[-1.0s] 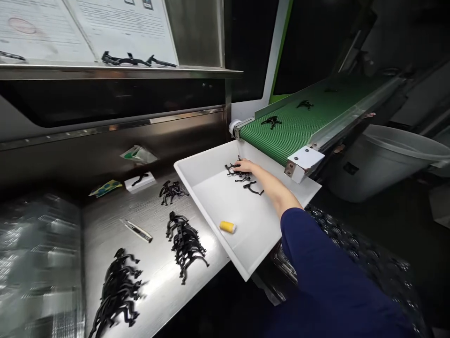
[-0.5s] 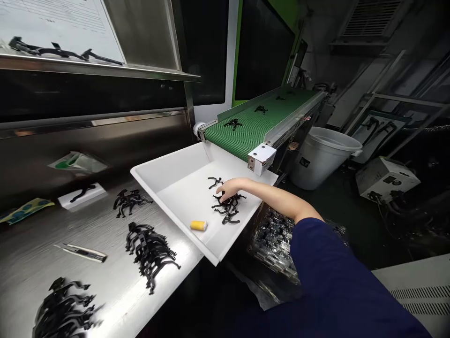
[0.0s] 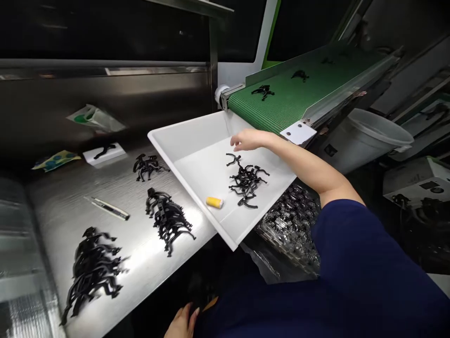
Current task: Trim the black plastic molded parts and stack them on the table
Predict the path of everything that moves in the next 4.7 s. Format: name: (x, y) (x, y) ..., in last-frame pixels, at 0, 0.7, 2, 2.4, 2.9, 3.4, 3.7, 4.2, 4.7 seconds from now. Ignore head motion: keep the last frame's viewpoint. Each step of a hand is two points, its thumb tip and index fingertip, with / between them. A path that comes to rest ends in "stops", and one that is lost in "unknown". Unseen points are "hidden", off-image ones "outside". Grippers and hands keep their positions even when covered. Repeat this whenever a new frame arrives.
yellow tool with white tip: (214, 202) (214, 202) (214, 202) (214, 202) (212, 213) (208, 237) (168, 305) outside (298, 253)
black forked plastic part: hidden hidden hidden hidden outside outside outside outside (181, 293)
left hand: (194, 309)/(195, 306) (193, 328)/(198, 308) outside outside/(151, 337) outside outside/(129, 329) outside outside (228, 205)/(241, 205)
right hand: (235, 149)/(232, 146) (245, 169)/(245, 165) outside outside (214, 205)/(216, 203) (206, 249)/(197, 218) (161, 316)/(158, 294) outside/(149, 321) (293, 262)/(307, 245)

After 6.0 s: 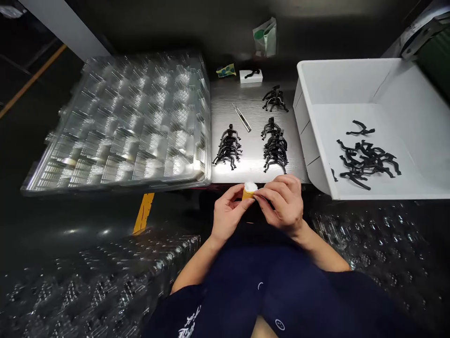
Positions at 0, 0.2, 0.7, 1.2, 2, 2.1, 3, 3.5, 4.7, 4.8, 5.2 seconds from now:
yellow tool with white tip: (249, 192) (246, 194) (244, 195) (242, 195) (244, 193) (242, 194) (241, 190) (241, 190) (244, 187) (243, 184) (240, 184)
left hand: (254, 199)/(248, 187) (252, 202)/(246, 188) (250, 202)/(245, 190) (249, 202)/(243, 189) (247, 200)/(242, 189) (246, 199)/(242, 189) (246, 197)/(239, 184) (247, 199)/(241, 185) (247, 192)/(241, 183) (248, 190)/(240, 180) (236, 187)/(234, 174)
right hand: (258, 193)/(257, 193) (255, 193)/(255, 195) (254, 192)/(254, 196) (255, 191)/(252, 195) (254, 189)/(252, 192) (252, 190)/(249, 193) (252, 189)/(245, 190) (254, 190)/(247, 192) (252, 191)/(247, 194) (251, 188)/(247, 190) (254, 181)/(250, 183)

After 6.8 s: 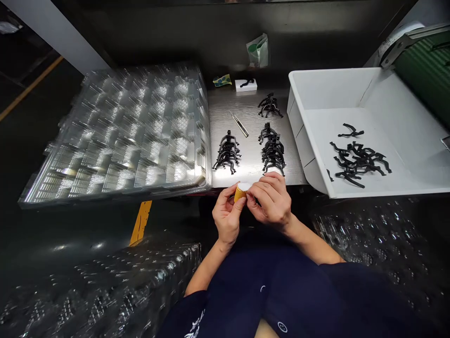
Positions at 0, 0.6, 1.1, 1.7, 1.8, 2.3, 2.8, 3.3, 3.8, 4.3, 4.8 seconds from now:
yellow tool with white tip: (241, 192) (246, 189) (250, 193) (252, 199) (252, 199) (251, 197) (243, 193) (247, 190) (272, 180) (333, 179) (330, 164)
black forked plastic part: (330, 176) (330, 176) (330, 176) (330, 176) (330, 176) (330, 176) (330, 176) (330, 176) (330, 176) (330, 176) (325, 164)
left hand: (243, 198)/(237, 186) (244, 195)/(241, 182) (247, 201)/(244, 188) (249, 204)/(250, 196) (249, 204)/(248, 196) (250, 203)/(244, 194) (244, 198)/(239, 185) (250, 193)/(245, 178) (275, 184)/(268, 169) (315, 184)/(332, 170) (277, 193)/(271, 172)
right hand: (251, 193)/(246, 193) (255, 192)/(255, 192) (262, 195)/(259, 196) (257, 190)/(256, 191) (256, 189)/(256, 189) (257, 190)/(256, 193) (282, 187)/(279, 195) (361, 202)/(360, 200) (449, 187)/(435, 187) (331, 189)/(318, 169) (327, 171)/(336, 169)

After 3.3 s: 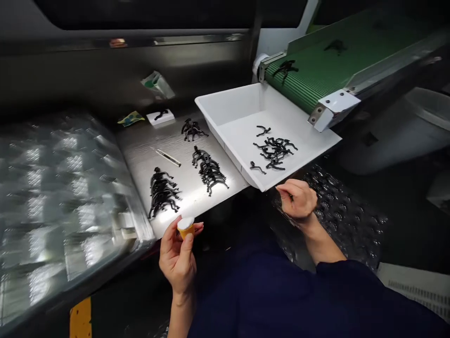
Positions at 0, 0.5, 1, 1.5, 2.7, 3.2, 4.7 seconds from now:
yellow tool with white tip: (186, 228) (209, 204) (251, 182) (259, 161) (219, 227) (215, 239) (210, 244)
black forked plastic part: (257, 168) (257, 168) (257, 168) (254, 164) (191, 243) (195, 262) (198, 256)
left hand: (191, 230)/(179, 217) (212, 208)/(203, 195) (245, 190)/(244, 178) (222, 212)/(205, 197) (201, 258)/(202, 255) (193, 259)/(193, 255) (199, 252)/(199, 252)
right hand: (280, 188)/(278, 188) (313, 157)/(310, 158) (249, 194)/(238, 179) (260, 168)/(265, 164) (203, 239)/(205, 236) (199, 256)/(200, 253) (212, 249)/(204, 241)

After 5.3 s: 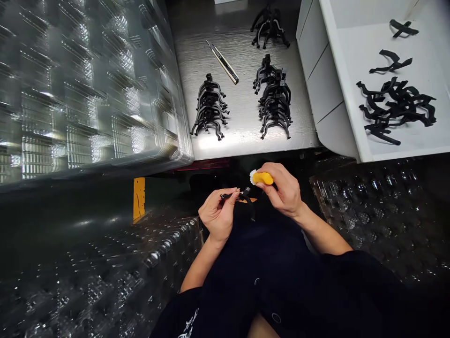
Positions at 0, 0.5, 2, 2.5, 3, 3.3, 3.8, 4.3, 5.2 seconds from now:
yellow tool with white tip: (262, 177) (255, 188) (255, 186) (257, 187) (264, 179) (258, 186) (258, 180) (258, 179) (268, 186)
black forked plastic part: (243, 196) (241, 196) (241, 193) (238, 192) (242, 193) (243, 196) (253, 196) (246, 194) (243, 202)
left hand: (236, 191)/(236, 191) (239, 192)/(239, 193) (237, 188)/(237, 188) (233, 181)/(228, 185) (234, 188)/(233, 188) (240, 191)/(241, 193) (244, 200)/(252, 198) (240, 192)/(241, 193) (233, 197)/(232, 198)
right hand: (257, 185)/(252, 176) (256, 191)/(251, 183) (257, 182)/(253, 176) (257, 185)/(255, 175) (260, 183)/(256, 175) (258, 185)/(253, 177) (255, 181)/(251, 177) (255, 182)/(251, 176) (267, 190)/(264, 180)

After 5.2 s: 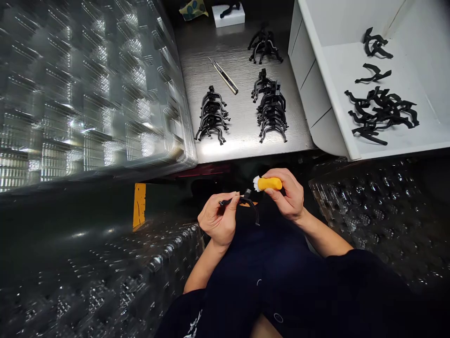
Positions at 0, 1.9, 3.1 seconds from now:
black forked plastic part: (245, 200) (249, 191) (243, 195)
left hand: (235, 196)/(234, 197) (247, 190)/(245, 188) (235, 188)/(234, 189)
right hand: (266, 188)/(263, 179) (256, 182)/(254, 174) (260, 190)/(256, 179)

